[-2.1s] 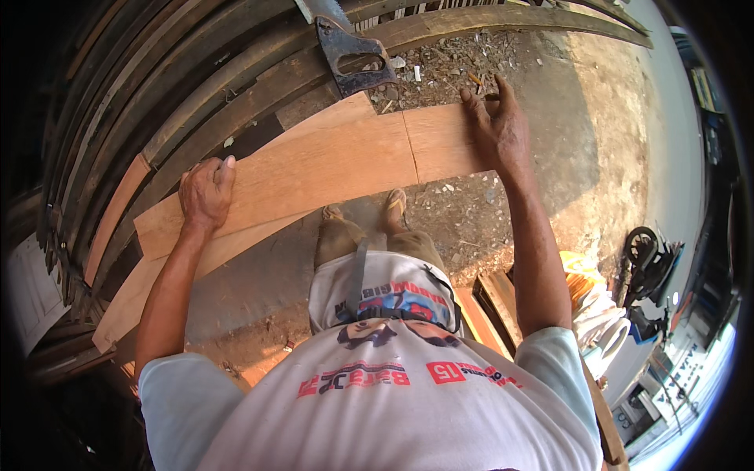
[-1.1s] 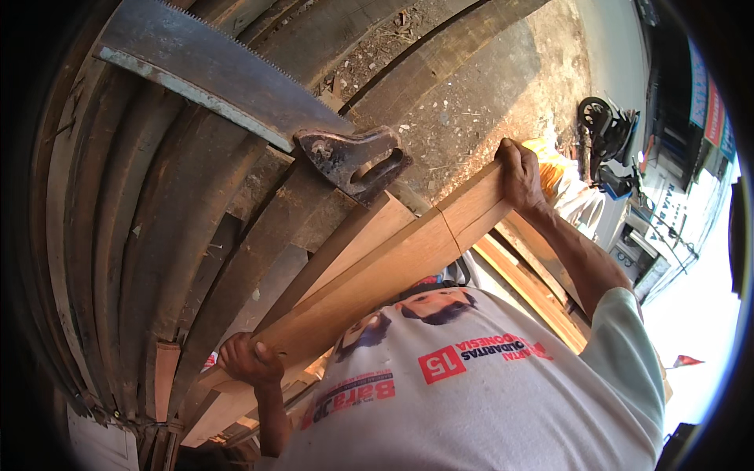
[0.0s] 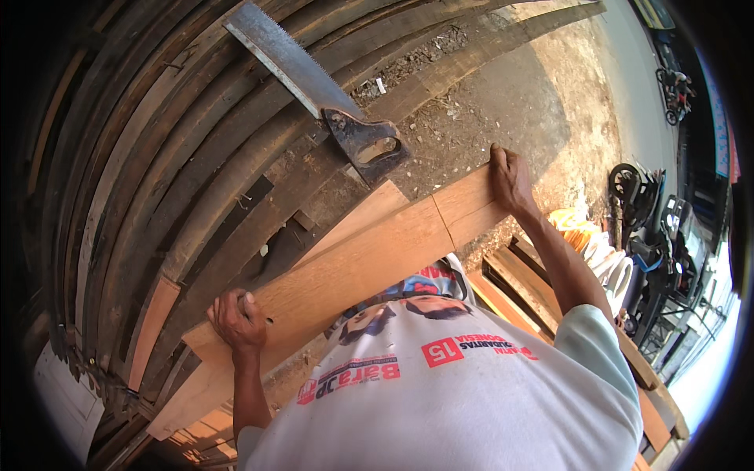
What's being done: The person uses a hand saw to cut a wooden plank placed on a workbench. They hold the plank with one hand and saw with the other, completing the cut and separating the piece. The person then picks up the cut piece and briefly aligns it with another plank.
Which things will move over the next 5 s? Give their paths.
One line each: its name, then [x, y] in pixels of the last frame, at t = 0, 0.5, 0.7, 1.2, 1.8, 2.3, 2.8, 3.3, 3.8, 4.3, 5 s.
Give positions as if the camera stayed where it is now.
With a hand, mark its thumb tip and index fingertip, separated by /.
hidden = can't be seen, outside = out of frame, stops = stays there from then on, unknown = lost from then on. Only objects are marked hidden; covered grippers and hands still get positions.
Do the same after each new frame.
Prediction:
wooden plank with a small knot hole: [350, 265] [348, 252] [343, 253] [341, 264] [323, 238] [321, 240] [330, 241] [324, 239] [328, 235] [323, 233] [322, 227]
hand saw with a dark handle and straight-backed blade: [318, 97] [308, 90] [313, 82] [568, 238] [471, 283] [461, 281] [458, 258] [464, 278] [471, 291] [465, 269] [478, 296]
left hand: [250, 297]/[242, 295] [358, 288]/[330, 237] [357, 283]/[332, 233] [388, 267]/[357, 221] [386, 183]/[362, 166] [387, 174]/[359, 160] [401, 181]/[382, 172] [405, 180]/[383, 169] [403, 182]/[382, 167] [401, 176]/[380, 160] [397, 170]/[374, 156]
right hand: [493, 146]/[496, 164] [372, 151]/[359, 142] [368, 145]/[359, 139] [533, 287]/[558, 234] [467, 314]/[477, 283] [463, 314]/[473, 285] [462, 293]/[467, 267] [470, 301]/[473, 278] [475, 309]/[478, 286] [470, 286]/[474, 265] [478, 308]/[486, 287]

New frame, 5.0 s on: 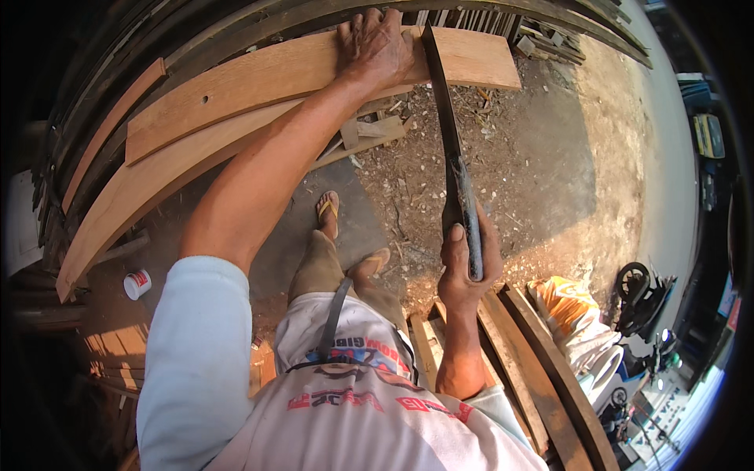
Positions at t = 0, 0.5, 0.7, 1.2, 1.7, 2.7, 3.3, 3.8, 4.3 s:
hand saw with a dark handle and straight-backed blade: [454, 159] [452, 127] [446, 106] [462, 170] [447, 71] [457, 152] [450, 67] [443, 92] [454, 166]
left hand: [405, 37]/[390, 22] [412, 36]/[396, 24] [407, 35]/[392, 24] [408, 37]/[394, 23] [414, 38]/[400, 25] [412, 38]/[400, 25] [415, 40]/[406, 25] [409, 40]/[396, 27] [405, 33]/[394, 19]
right hand: [450, 208]/[469, 183] [451, 177]/[467, 155] [447, 157]/[462, 132] [461, 209]/[469, 186] [454, 138]/[463, 119] [460, 200]/[467, 179] [450, 123]/[457, 110] [447, 154]/[456, 136] [453, 213]/[464, 189]

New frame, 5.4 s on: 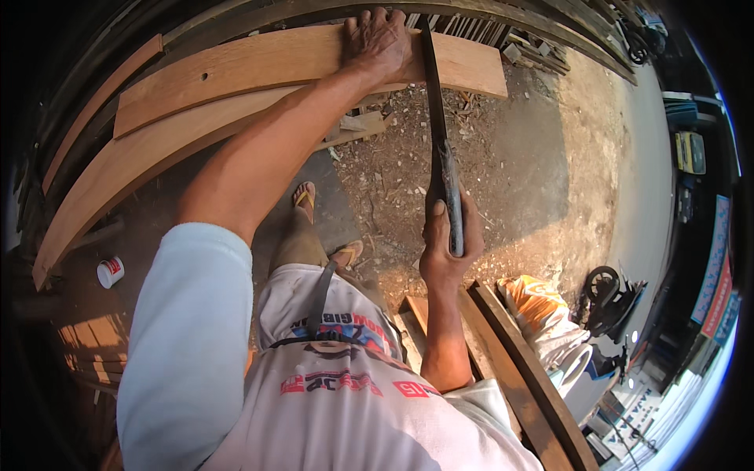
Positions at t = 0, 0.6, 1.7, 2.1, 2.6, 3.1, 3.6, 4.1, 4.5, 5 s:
wooden plank with a small knot hole: [304, 55] [318, 47] [318, 47] [322, 46] [319, 59] [329, 59] [329, 76] [325, 73] [332, 88] [342, 89]
hand saw with a dark handle and straight-backed blade: [442, 141] [453, 72] [450, 76] [451, 83] [445, 91] [491, 5] outside outside stops
left hand: [406, 36]/[399, 20] [421, 28]/[414, 21] [421, 29]/[413, 21] [424, 31]/[417, 17] [425, 40]/[414, 30] [413, 40]/[406, 36] [254, 57]/[249, 42] [236, 70]/[232, 50] [219, 71]/[215, 67] [210, 73]/[201, 77]
right hand: [444, 175]/[452, 155] [445, 127]/[454, 114] [448, 118]/[456, 103] [446, 134]/[457, 119] [428, 141]/[449, 121] [456, 85]/[503, 50] outside [491, 75]/[505, 97] [506, 91]/[496, 118] [508, 103]/[496, 130]

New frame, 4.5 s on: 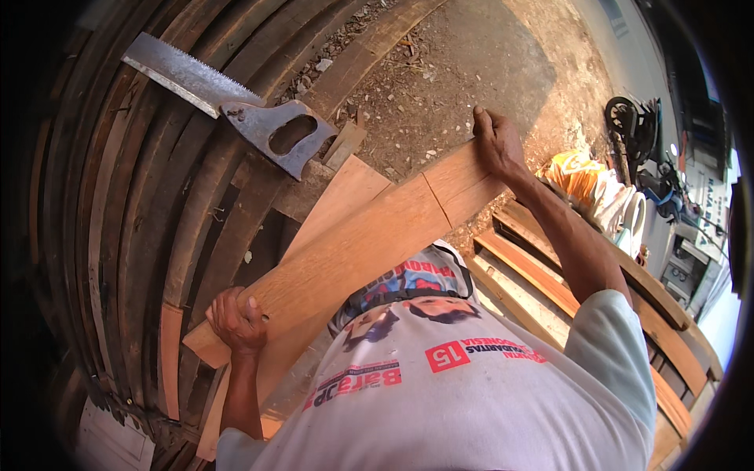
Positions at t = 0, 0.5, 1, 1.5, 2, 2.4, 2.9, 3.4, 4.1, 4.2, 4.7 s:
wooden plank with a small knot hole: [353, 253] [366, 256] [358, 256] [356, 258] [358, 260] [335, 289] [333, 289] [267, 278] [97, 268] stops
short rectangular wood offcut: hidden hidden hidden hidden hidden [410, 198] [463, 166] [490, 168] [286, 232] [259, 239] [275, 316]
hand saw with a dark handle and straight-backed blade: [230, 104] [230, 104] [230, 104] [230, 104] [230, 104] [230, 104] [230, 104] [230, 104] [230, 104] [230, 104] [251, 91]
left hand: [253, 298]/[240, 291] [255, 311]/[241, 306] [254, 306]/[239, 300] [254, 305]/[240, 301] [254, 307]/[239, 303] [249, 282]/[235, 281] [252, 306]/[240, 307] [208, 318]/[202, 326] [304, 314]/[255, 262] [268, 301]/[249, 264] [273, 330]/[260, 308]
right hand: [477, 107]/[479, 130] [485, 119]/[487, 147] [478, 112]/[483, 141] [479, 113]/[481, 143] [480, 117]/[482, 146] [401, 118]/[403, 141] [471, 126]/[464, 143] [507, 146]/[484, 145] [336, 161]/[304, 159] [298, 189]/[295, 181] [300, 142]/[283, 111]

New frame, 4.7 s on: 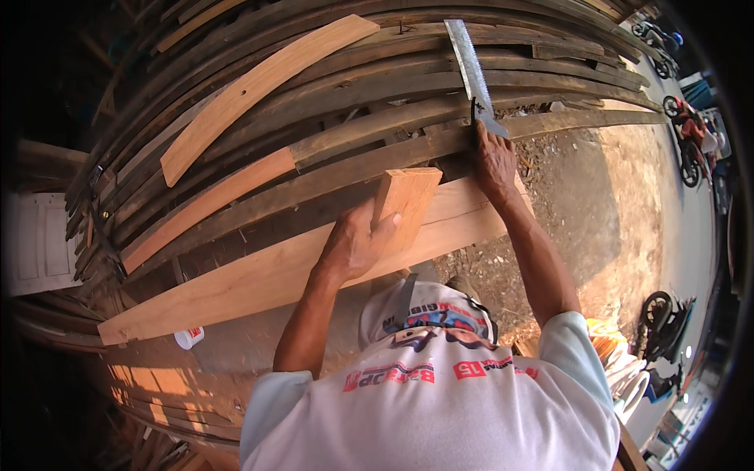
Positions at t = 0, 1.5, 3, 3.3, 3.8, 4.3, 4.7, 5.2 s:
short rectangular wood offcut: [403, 212] [486, 180] [514, 183] [516, 184] [511, 177] [515, 180] [518, 185] [442, 182]
hand saw with a dark handle and straight-backed blade: [477, 94] [547, 267] [573, 265] [562, 247] [570, 253] [560, 240] [550, 226] [555, 201]
left hand: [396, 217]/[389, 203] [475, 194]/[467, 171] [511, 186]/[511, 164] [511, 191]/[515, 175] [505, 183]/[509, 165] [509, 187]/[513, 170] [511, 190]/[516, 173] [443, 164]/[422, 145]
right hand: [472, 147]/[480, 120] [529, 309]/[539, 288] [560, 298]/[564, 281] [553, 275]/[556, 263] [556, 290]/[564, 274] [549, 274]/[556, 258] [544, 255]/[545, 243] [542, 247]/[557, 229]

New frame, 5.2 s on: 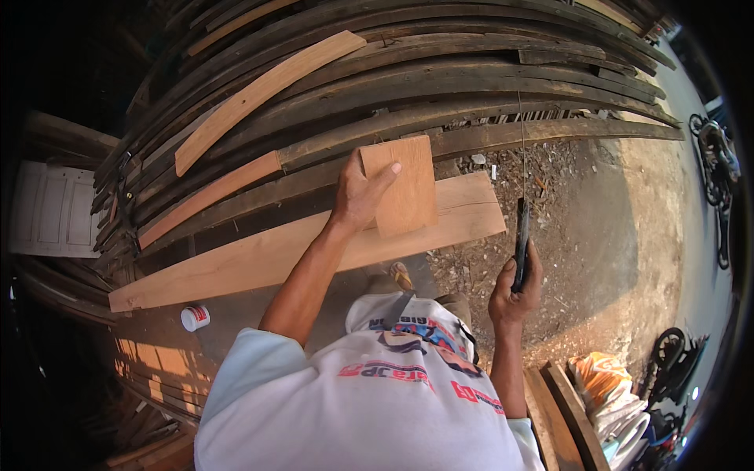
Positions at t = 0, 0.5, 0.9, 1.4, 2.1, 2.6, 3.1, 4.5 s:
short rectangular wood offcut: [401, 185] [340, 217] [319, 253] [278, 286] [204, 314] [175, 327] [160, 320] [163, 309]
hand saw with a dark handle and straight-backed blade: [522, 206] [419, 60] [407, 59] [407, 59] [407, 59] [407, 59] [407, 59] hidden
left hand: [398, 166]/[384, 150] [307, 216]/[311, 204] [289, 259]/[289, 249] [258, 297]/[262, 285] [196, 324]/[202, 320] [167, 334]/[170, 333] [150, 330]/[158, 322] [151, 314]/[163, 299]
right hand: [510, 258]/[529, 239] [455, 94]/[443, 75] [373, 174]/[369, 147] [281, 279]/[286, 268] [202, 308]/[206, 299] [181, 291]/[185, 280] [176, 296]/[165, 272] [177, 303]/[158, 275]

